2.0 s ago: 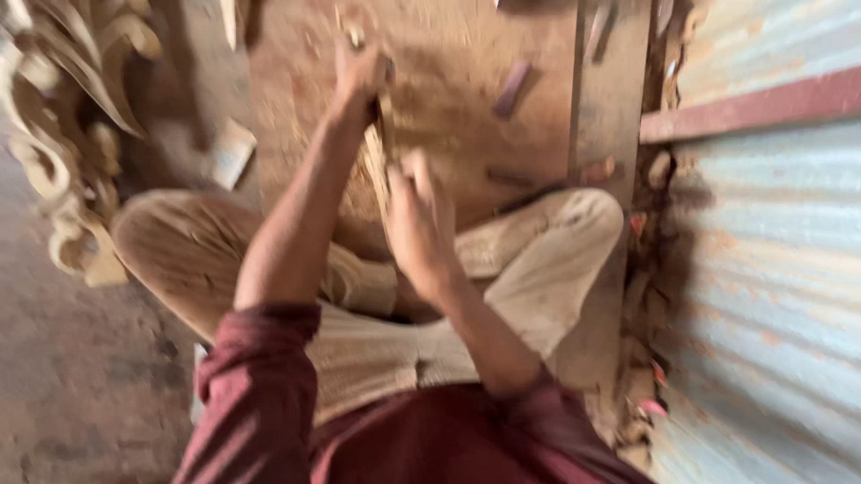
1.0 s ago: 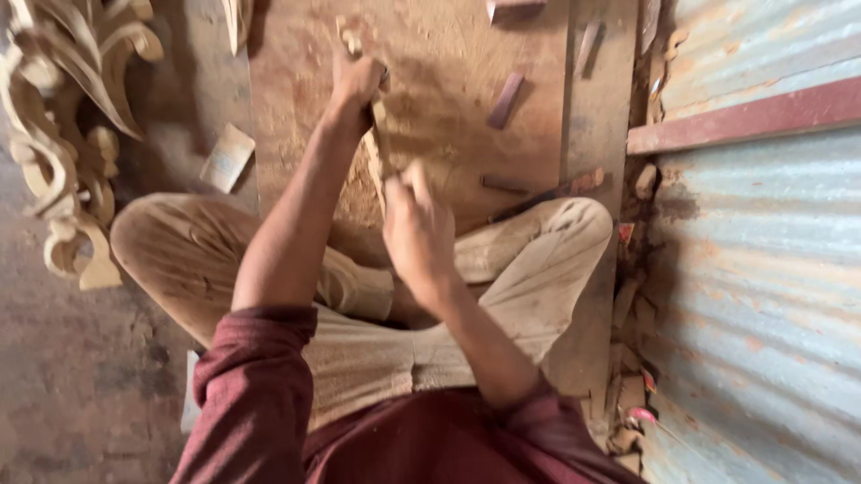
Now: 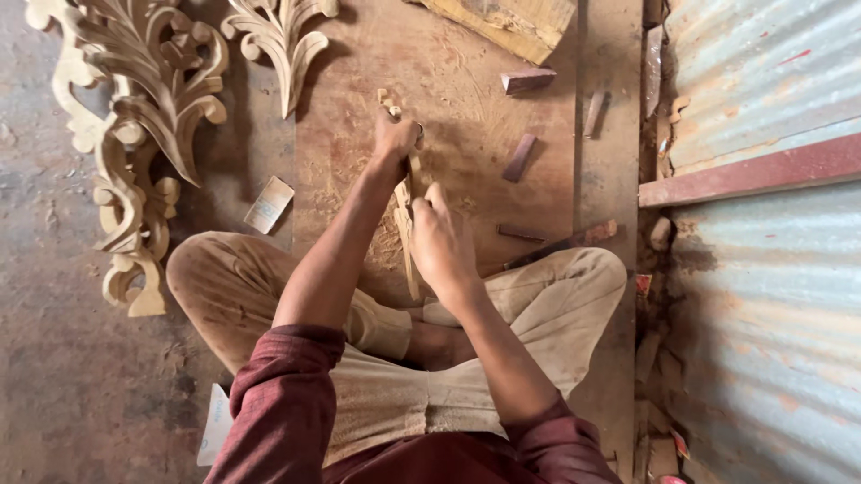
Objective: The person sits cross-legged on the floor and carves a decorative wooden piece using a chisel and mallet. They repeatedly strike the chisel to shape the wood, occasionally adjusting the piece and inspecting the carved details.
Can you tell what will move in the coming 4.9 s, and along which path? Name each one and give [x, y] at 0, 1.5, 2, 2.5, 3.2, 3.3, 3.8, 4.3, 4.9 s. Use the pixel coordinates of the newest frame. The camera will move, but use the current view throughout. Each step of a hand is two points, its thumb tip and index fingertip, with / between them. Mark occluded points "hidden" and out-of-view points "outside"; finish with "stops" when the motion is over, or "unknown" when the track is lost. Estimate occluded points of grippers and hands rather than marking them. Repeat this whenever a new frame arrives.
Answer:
sandpaper-wrapped sanding stick: [417, 180] [441, 245] [403, 235] [402, 222] [414, 233] [429, 227] [407, 227] [413, 239] [418, 234]
right hand: [416, 222]/[418, 220] [436, 248]/[438, 229] [403, 226]/[405, 232] [406, 223]/[409, 228] [414, 228]/[419, 224] [428, 229]/[434, 224] [409, 216]/[409, 222] [412, 221]/[412, 225] [416, 215]/[416, 216]

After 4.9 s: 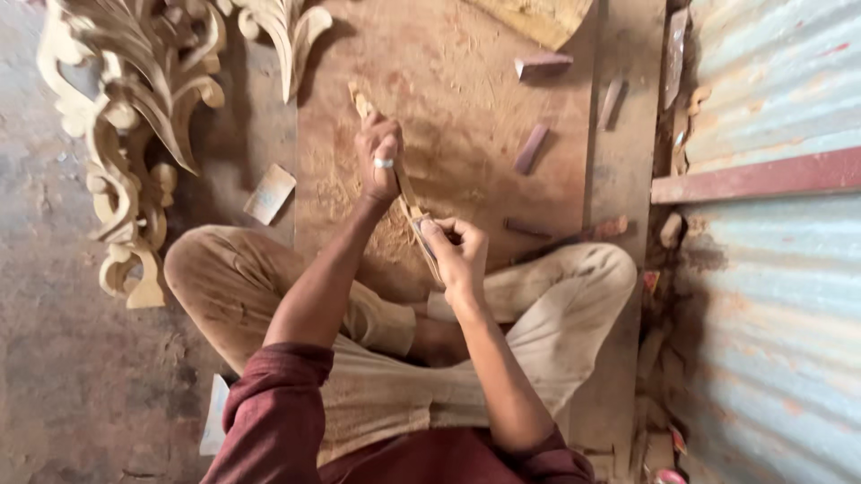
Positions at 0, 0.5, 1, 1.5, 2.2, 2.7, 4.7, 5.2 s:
sandpaper-wrapped sanding stick: [424, 231] [414, 227] [416, 221] [419, 235] [428, 231] [421, 223] [429, 232] [439, 252]
right hand: [423, 212]/[423, 213] [418, 217]/[417, 220] [418, 216]/[419, 224] [419, 212]/[418, 212] [424, 214]/[424, 224] [424, 213]/[426, 224] [429, 219]/[429, 227] [439, 245]/[436, 248]

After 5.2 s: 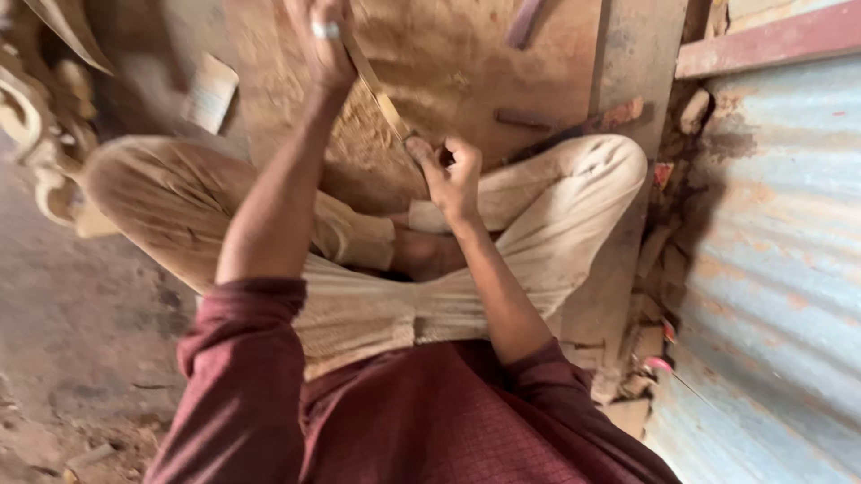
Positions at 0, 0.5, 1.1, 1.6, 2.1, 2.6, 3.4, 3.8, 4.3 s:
carved wooden leaf ornament: [366, 64] [367, 67] [319, 88] [350, 123] [325, 121] [337, 135] [346, 124] [343, 117] [345, 112]
sandpaper-wrapped sanding stick: [416, 148] [402, 131] [478, 171] [503, 204] [465, 164] [426, 148] [382, 139] [419, 88] [393, 82]
right hand: [414, 140]/[412, 144] [399, 117]/[407, 131] [483, 157]/[478, 170] [533, 178]/[513, 195] [484, 150]/[476, 152] [439, 158]/[431, 127] [377, 154]/[376, 107] [407, 118]/[395, 122] [390, 125]/[389, 63]

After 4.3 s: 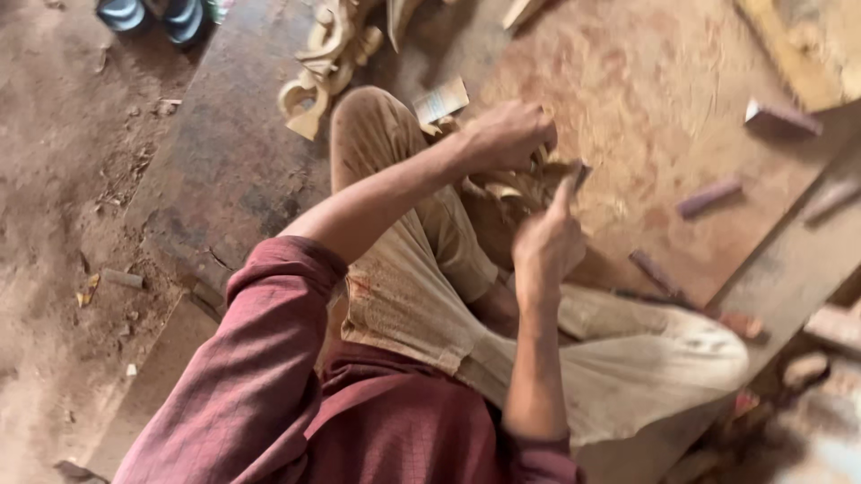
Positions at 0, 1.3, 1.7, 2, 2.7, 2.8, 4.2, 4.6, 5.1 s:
sandpaper-wrapped sanding stick: [576, 180] [554, 155] [534, 179] [541, 185] [563, 165] [563, 171] [570, 178] [567, 188] [573, 205]
left hand: [535, 153]/[538, 146] [527, 148]/[529, 143] [524, 149]/[528, 142] [522, 146]/[526, 142] [547, 167]/[533, 148] [549, 170]/[530, 150] [545, 180]/[529, 154] [530, 168]/[526, 150] [530, 164]/[525, 150]
right hand: [550, 207]/[582, 167] [524, 205]/[532, 193] [519, 213]/[534, 196] [527, 219]/[554, 184] [545, 198]/[571, 157] [545, 201]/[580, 156] [556, 209]/[590, 164] [559, 212]/[590, 172] [556, 219]/[596, 179]

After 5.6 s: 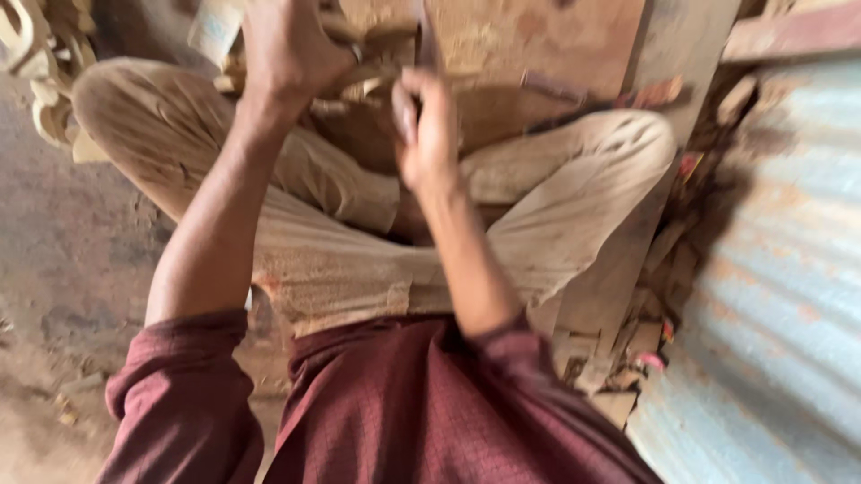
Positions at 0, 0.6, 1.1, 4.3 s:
carved wooden leaf ornament: [361, 65] [361, 58] [364, 60] [364, 47]
sandpaper-wrapped sanding stick: [426, 48] [414, 60] [406, 8] [427, 30]
left hand: [352, 36]/[329, 8] [351, 36]/[334, 9] [369, 33]/[352, 2] [340, 18]/outside
right hand: [410, 69]/[413, 101] [407, 71]/[409, 69] [411, 81]/[415, 7] [439, 81]/[435, 20]

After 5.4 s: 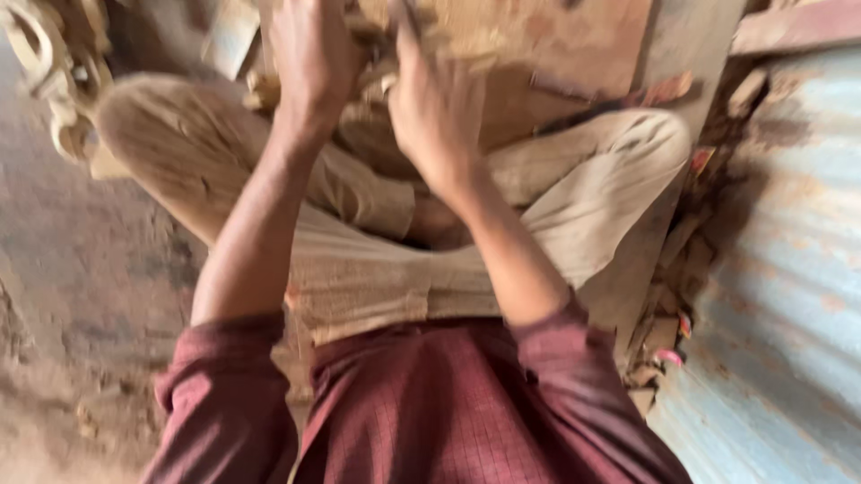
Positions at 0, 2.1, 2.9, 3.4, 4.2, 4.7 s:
carved wooden leaf ornament: [369, 65] hidden [461, 122] [430, 128] [449, 131] [442, 136]
sandpaper-wrapped sanding stick: [401, 21] [475, 107] [571, 128] stops
right hand: [405, 79]/[402, 5] [460, 143]/[461, 137] [557, 151]/[582, 102] stops

